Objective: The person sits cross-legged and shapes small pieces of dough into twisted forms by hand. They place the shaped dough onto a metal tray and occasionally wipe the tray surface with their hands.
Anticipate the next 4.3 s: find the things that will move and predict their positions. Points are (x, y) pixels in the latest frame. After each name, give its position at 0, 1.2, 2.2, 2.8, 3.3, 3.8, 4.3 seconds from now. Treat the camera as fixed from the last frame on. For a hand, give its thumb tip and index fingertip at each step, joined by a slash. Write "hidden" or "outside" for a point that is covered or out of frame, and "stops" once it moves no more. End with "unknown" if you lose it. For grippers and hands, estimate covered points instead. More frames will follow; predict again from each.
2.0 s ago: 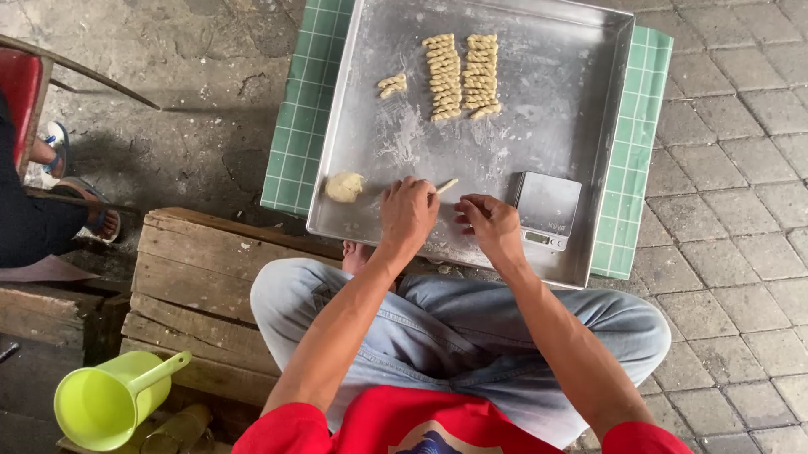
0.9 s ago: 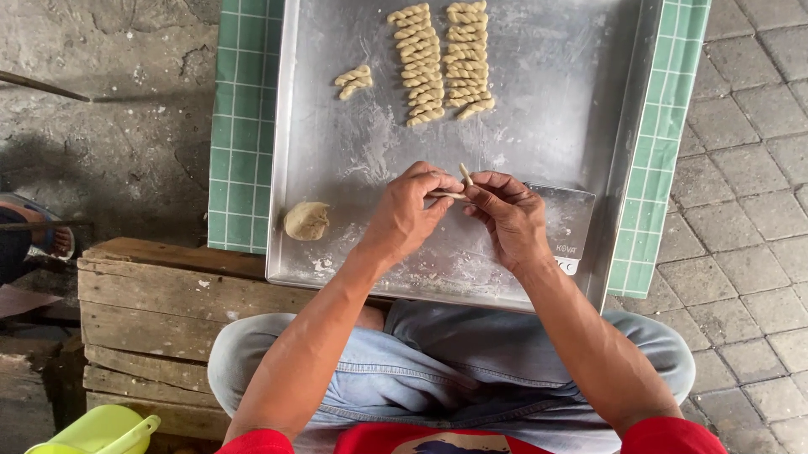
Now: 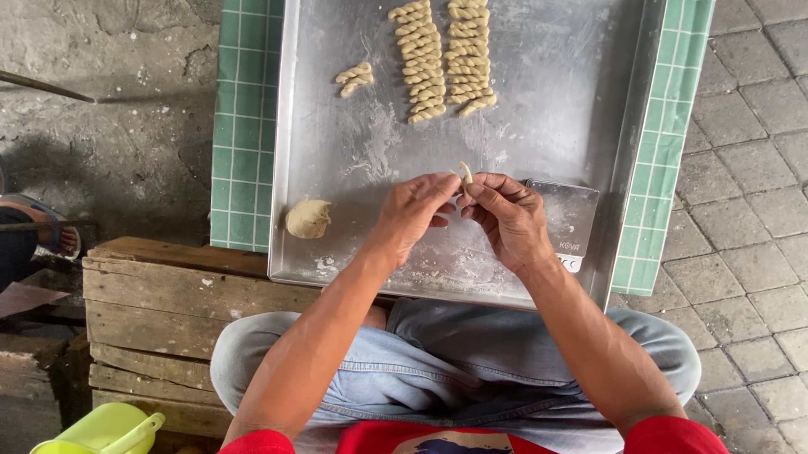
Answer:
small dough strip: (463, 180) (462, 179) (459, 176) (461, 176) (461, 186) (459, 184) (445, 189)
left hand: (457, 178)/(456, 178) (462, 182)/(447, 157) (460, 180)/(447, 162) (459, 178)/(454, 165) (457, 173)/(453, 162) (450, 174)/(449, 166) (440, 180)/(439, 172)

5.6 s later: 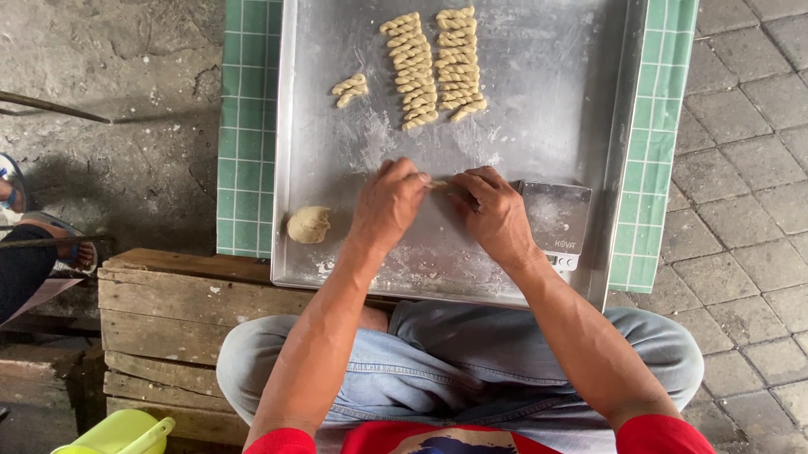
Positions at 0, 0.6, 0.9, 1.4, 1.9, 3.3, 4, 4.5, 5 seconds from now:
small dough strip: (437, 184) (364, 104) (357, 101) (362, 99) (355, 103) stops
small dough piece: hidden hidden hidden hidden hidden hidden (670, 369) (559, 313) (490, 279)
left hand: (424, 189)/(427, 184) (364, 116)/(357, 105) (357, 115)/(351, 105) (358, 111)/(355, 106) (350, 182)/(323, 166) (407, 250)/(421, 227) (346, 253)/(322, 224) (401, 274)/(412, 257) (409, 273)/(415, 258)
right hand: (451, 191)/(450, 181) (454, 195)/(456, 183) (455, 195)/(456, 183) (454, 198)/(455, 184) (456, 204)/(454, 183) (416, 252)/(424, 238) (673, 378)/(695, 361) (678, 305)/(703, 306) (502, 273)/(524, 251)

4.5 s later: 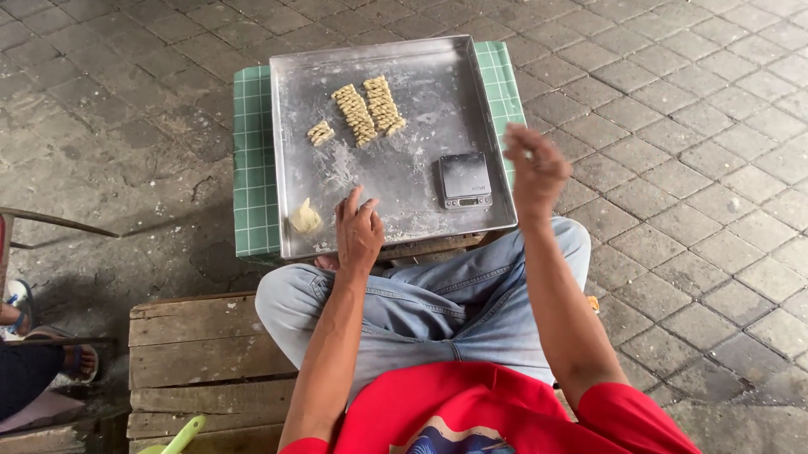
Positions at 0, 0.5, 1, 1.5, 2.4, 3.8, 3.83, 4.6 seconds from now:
small dough piece: (470, 194) (432, 207) (419, 211) (396, 212) stops
left hand: (372, 214)/(376, 200) (378, 216)/(379, 206) (399, 221)/(397, 209) (398, 217)/(394, 206) (394, 210)/(393, 208) (372, 208)/(366, 207) (381, 209)/(374, 209) (395, 210)/(397, 211)
right hand: (507, 139)/(512, 129) (438, 200)/(446, 180) (409, 214)/(410, 208) (397, 209)/(399, 206) (397, 213)/(398, 208) stops

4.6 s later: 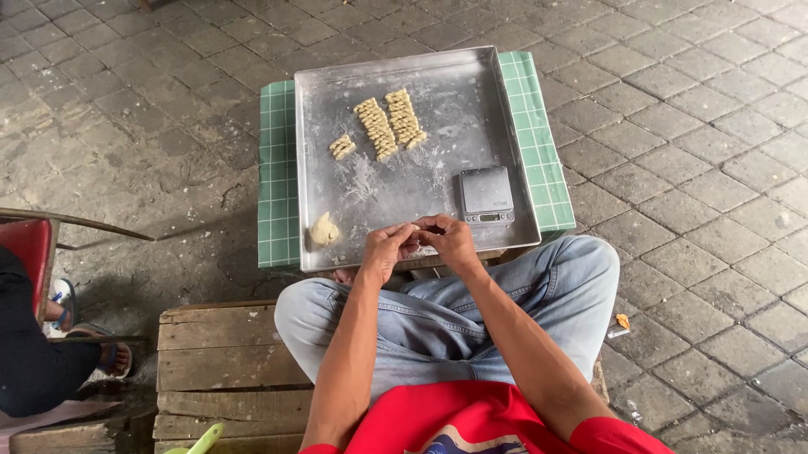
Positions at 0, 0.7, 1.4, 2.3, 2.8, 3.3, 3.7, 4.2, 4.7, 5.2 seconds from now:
small dough piece: (417, 231) (415, 227) (416, 228) (415, 229) (419, 229) (425, 231) (424, 225) (423, 218) (420, 219) (397, 215)
left hand: (412, 225)/(415, 225) (410, 224)/(411, 224) (411, 225)/(415, 224) (414, 223)/(412, 226) (416, 223)/(417, 226) (424, 227)/(425, 230) (412, 230)/(396, 210) (422, 240)/(423, 210) (421, 231)/(425, 218) (400, 212)/(405, 215)
right hand: (410, 233)/(417, 222) (410, 229)/(415, 220) (412, 232)/(417, 219) (417, 228)/(420, 217) (419, 225)/(423, 219) (415, 235)/(420, 222) (411, 242)/(405, 229) (424, 216)/(415, 217) (416, 218)/(412, 231) (427, 215)/(421, 221)

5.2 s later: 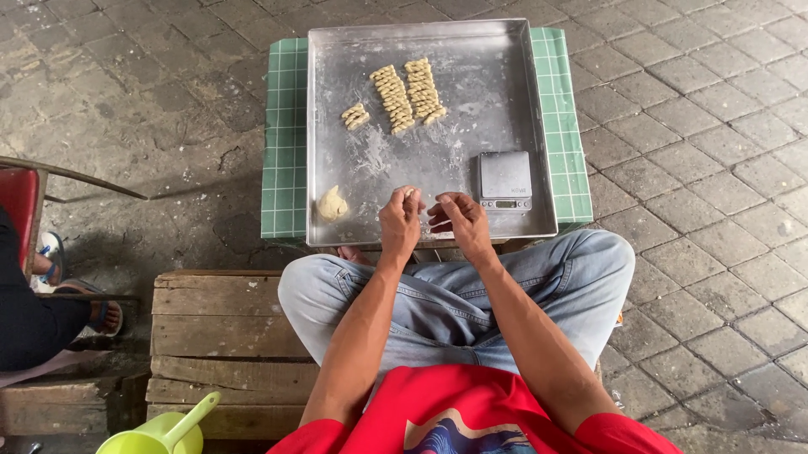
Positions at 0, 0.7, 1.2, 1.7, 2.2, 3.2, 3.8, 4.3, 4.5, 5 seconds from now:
small dough piece: (410, 193) hidden hidden hidden hidden hidden (385, 171) (400, 177) (409, 175) (427, 174)
left hand: (415, 190)/(420, 193) (424, 200)/(432, 184) (406, 188)/(429, 172) (376, 227)/(372, 177) (339, 185)/(349, 160) (438, 249)/(436, 242) (396, 206)/(399, 198) (400, 185)/(388, 176) (408, 180)/(404, 177) (427, 172)/(425, 168)
right hand: (442, 195)/(435, 202) (443, 179)/(430, 167) (400, 171)/(406, 129) (393, 194)/(392, 150) (386, 210)/(383, 181) (379, 186)/(374, 150) (423, 113)/(387, 107) (425, 169)/(423, 161) (422, 181)/(421, 167) (426, 177)/(429, 172)

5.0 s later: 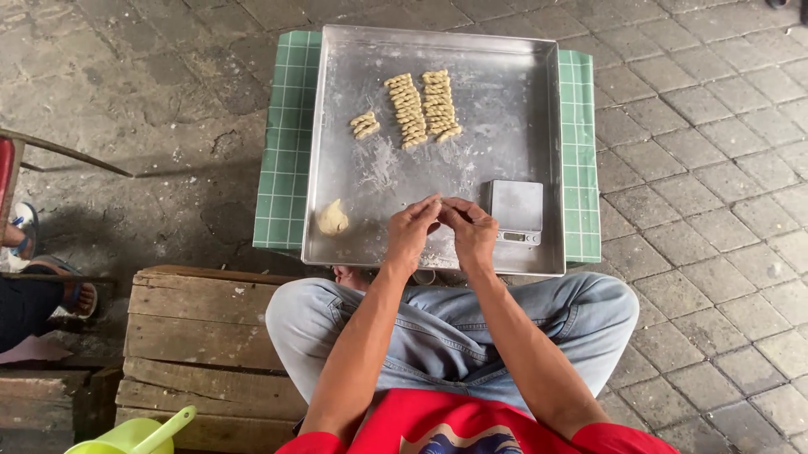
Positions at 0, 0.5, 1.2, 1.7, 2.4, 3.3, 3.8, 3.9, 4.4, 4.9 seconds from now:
small dough piece: (441, 203) (436, 204) hidden hidden hidden hidden hidden hidden (405, 201) hidden
left hand: (441, 201)/(438, 195) (433, 197)/(432, 198) (454, 213)/(466, 205) (426, 209)/(429, 206) (437, 210)/(405, 183) (432, 162)/(382, 143) (449, 184)/(404, 154) (442, 175)/(398, 144) (388, 144)/(348, 127) (436, 166)/(401, 137)
right hand: (439, 206)/(443, 201) (429, 206)/(435, 199) (470, 191)/(473, 158) (518, 180)/(520, 163) (544, 188)/(581, 182) (558, 192)/(575, 183) (552, 194)/(575, 184) stops

